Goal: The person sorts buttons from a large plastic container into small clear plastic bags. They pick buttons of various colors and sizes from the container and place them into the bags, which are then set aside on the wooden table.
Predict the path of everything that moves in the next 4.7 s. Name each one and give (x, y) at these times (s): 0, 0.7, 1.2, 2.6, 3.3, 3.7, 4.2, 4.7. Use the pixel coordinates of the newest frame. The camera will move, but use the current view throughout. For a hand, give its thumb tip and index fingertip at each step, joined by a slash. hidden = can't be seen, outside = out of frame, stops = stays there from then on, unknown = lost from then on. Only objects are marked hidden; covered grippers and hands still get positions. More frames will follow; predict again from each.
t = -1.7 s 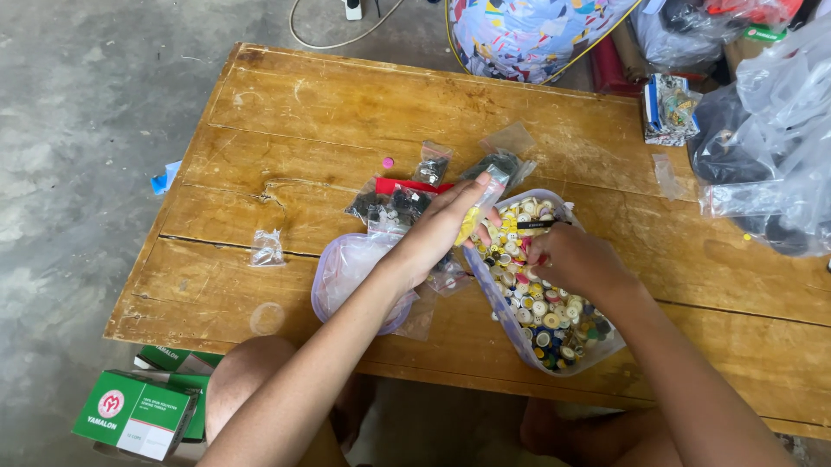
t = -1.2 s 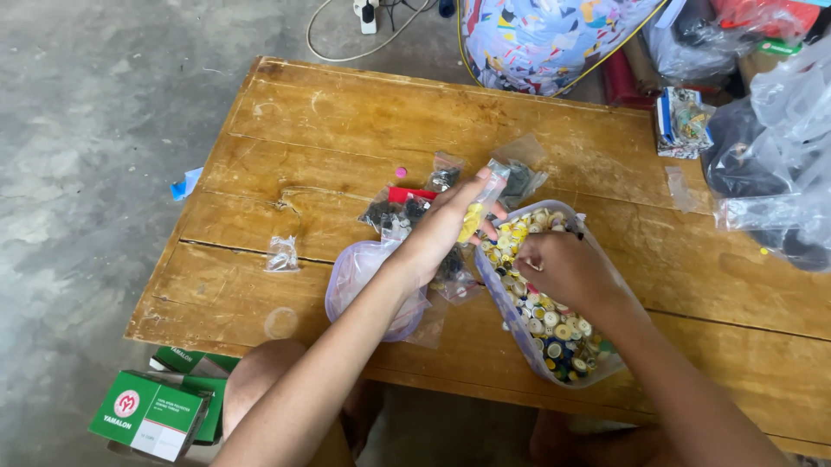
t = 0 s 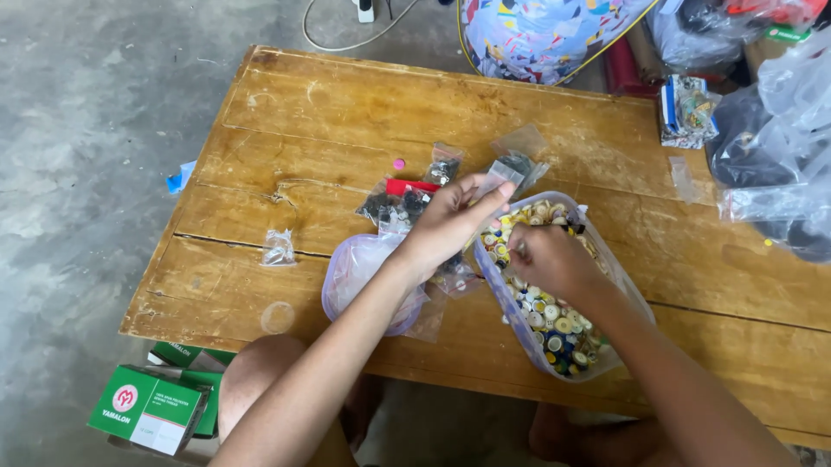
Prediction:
right hand: (513, 259)/(513, 256) (504, 259)/(502, 255) (502, 258)/(504, 255) (538, 237)/(531, 223) (531, 234)/(532, 226) (548, 221)/(549, 214) (528, 238)/(526, 229) (534, 236)/(533, 232)

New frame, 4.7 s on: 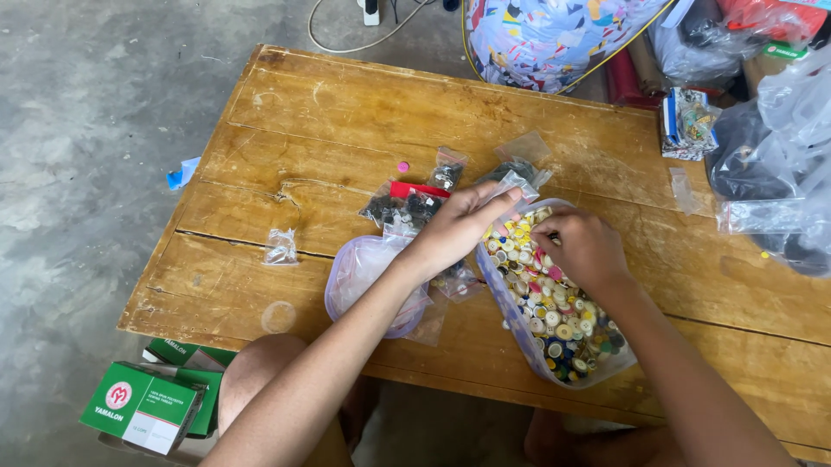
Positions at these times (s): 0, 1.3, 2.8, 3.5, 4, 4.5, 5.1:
small clear bag of yellow buttons: (510, 197) (509, 197) (507, 235) (509, 235) (511, 241) (533, 238) (501, 217)
left hand: (517, 191)/(525, 192) (515, 191)/(523, 194) (524, 254)/(520, 227) (526, 247)/(521, 220) (537, 255)/(530, 223) (546, 245)/(543, 240) (522, 188)/(532, 201)
right hand: (538, 242)/(536, 237) (522, 252)/(523, 242) (540, 239)/(536, 227) (543, 232)/(530, 215) (541, 238)/(529, 215) (577, 217)/(576, 196) (542, 265)/(552, 242)

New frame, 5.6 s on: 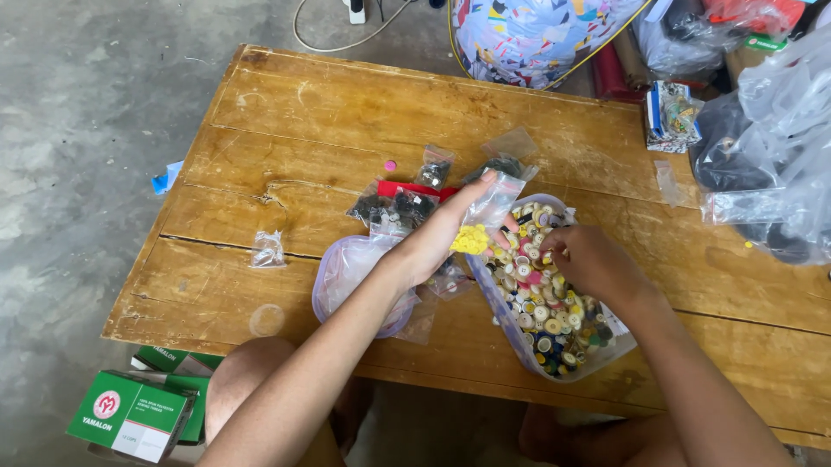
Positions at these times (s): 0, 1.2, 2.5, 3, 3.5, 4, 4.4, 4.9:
small clear bag of yellow buttons: (484, 214) (493, 202) (482, 190) (491, 217) (488, 235) (482, 244) (466, 211) (474, 215)
long white strip: (610, 319) (610, 319) (610, 319) (610, 319) (585, 279) (501, 267) (407, 201) (407, 201)
small black and pale blue scrap: hidden hidden hidden hidden (562, 217) (515, 178) (361, 141) (361, 141)
left hand: (495, 171)/(520, 206) (511, 207)/(506, 186) (498, 182)/(479, 181) (505, 231)/(497, 226) (501, 244)/(489, 232) (505, 215)/(504, 224) (471, 204)/(464, 222) (493, 213)/(486, 220)
right hand: (552, 254)/(545, 248) (578, 286)/(564, 261) (505, 243)/(498, 238) (569, 232)/(572, 217) (563, 220)/(566, 212) (535, 206)/(532, 195) (549, 259)/(549, 233) (538, 258)/(542, 252)

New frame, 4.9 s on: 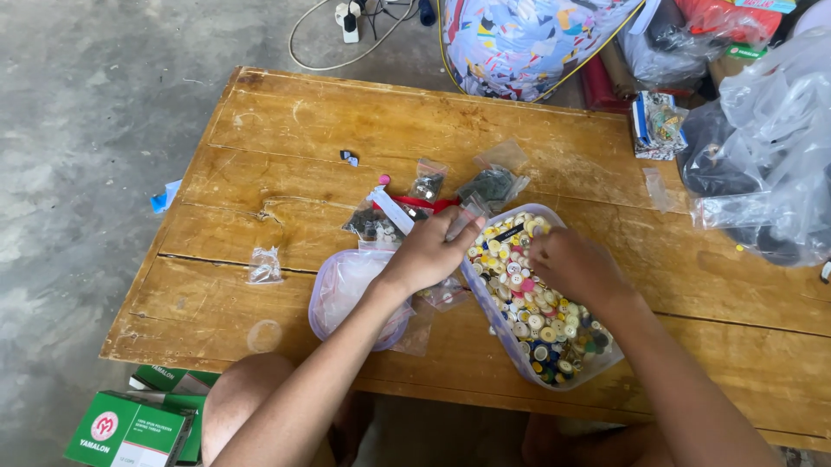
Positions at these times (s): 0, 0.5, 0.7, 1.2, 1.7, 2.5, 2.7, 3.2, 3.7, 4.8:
small clear bag of yellow buttons: (464, 226) (469, 240) (473, 254) (468, 233) (465, 241) (462, 239) (461, 241) (458, 239) (458, 240) (479, 251)
short black and white label: (509, 232) (506, 223) (505, 219) (461, 176) stops
left hand: (482, 223)/(476, 231) (489, 240)/(478, 239) (491, 260)/(483, 258) (462, 191)/(484, 218) (449, 198)/(481, 225) (448, 195)/(477, 220) (451, 197)/(480, 224) (448, 198)/(479, 222) (453, 196)/(480, 222) (487, 219)/(497, 239)
right hand: (530, 266)/(534, 261) (516, 240)/(516, 237) (521, 235)/(505, 224) (549, 268)/(550, 253) (545, 266)/(538, 266) (512, 254)/(506, 249) (498, 259)/(493, 263) (503, 271)/(502, 273) (501, 268)/(497, 269) (499, 287)/(502, 277)

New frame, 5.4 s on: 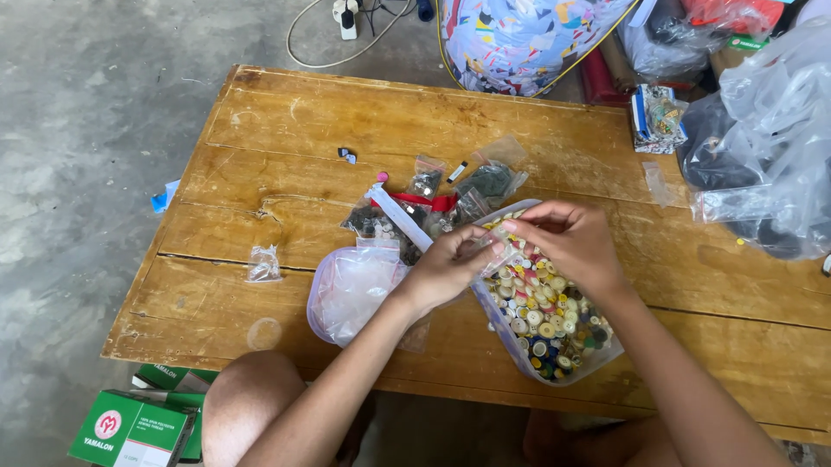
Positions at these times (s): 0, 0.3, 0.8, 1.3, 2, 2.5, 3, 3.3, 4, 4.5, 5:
small clear bag of yellow buttons: (488, 252) (489, 257) (487, 250) (506, 230) (475, 205) (469, 220) (469, 223) (471, 224) (485, 236) (493, 245) (489, 248)
left hand: (504, 244)/(503, 238) (500, 233)/(502, 230) (492, 207)/(519, 237) (512, 249)/(514, 247) (489, 225)/(485, 214) (488, 228)/(491, 214) (444, 194)/(498, 224) (450, 200)/(495, 229) (504, 240)/(496, 206) (511, 260)/(501, 220) (502, 261)/(493, 225)
right hand: (510, 227)/(514, 226) (511, 223)/(511, 223) (518, 235)/(509, 208) (540, 213)/(553, 168) (542, 285)/(541, 285) (533, 306)/(533, 294) (532, 291)/(535, 291) (531, 295)/(537, 294) (533, 300)/(535, 300) (530, 314)/(534, 305) (533, 294)/(539, 280)

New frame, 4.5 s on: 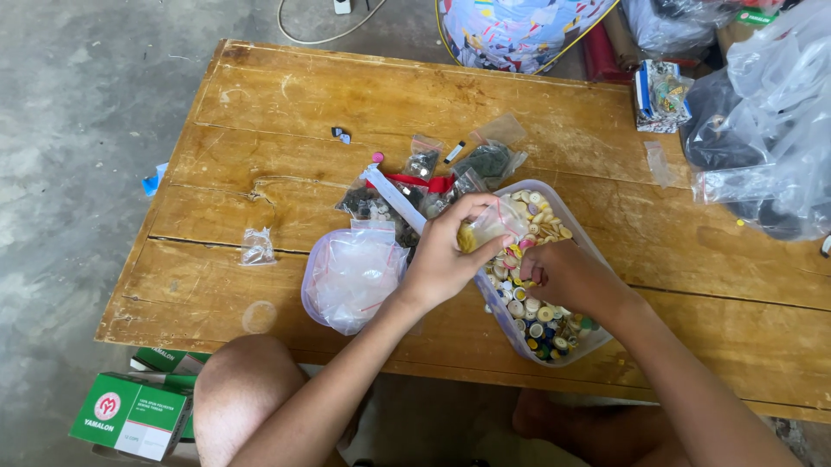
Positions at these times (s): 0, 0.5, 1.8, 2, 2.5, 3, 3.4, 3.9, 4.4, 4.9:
small clear bag of yellow buttons: (491, 226) (487, 229) (472, 214) (473, 214) (476, 216) (493, 227) (495, 223) (494, 232) (477, 217) (478, 222)
left hand: (509, 241)/(499, 199) (500, 242)/(491, 204) (486, 199)/(486, 199) (487, 200)/(486, 199) (490, 202)/(491, 201) (498, 208)/(506, 212) (510, 229)/(501, 206) (505, 231)/(501, 224) (488, 206)/(495, 189) (492, 212)/(495, 196)
right hand: (528, 295)/(532, 286) (531, 275)/(537, 261) (532, 256)/(529, 250) (527, 258)/(527, 253) (521, 259)/(523, 257) (543, 208)/(541, 198) (532, 215)/(516, 212) (546, 253)/(544, 247) (555, 283)/(556, 272) (546, 285)/(553, 273)

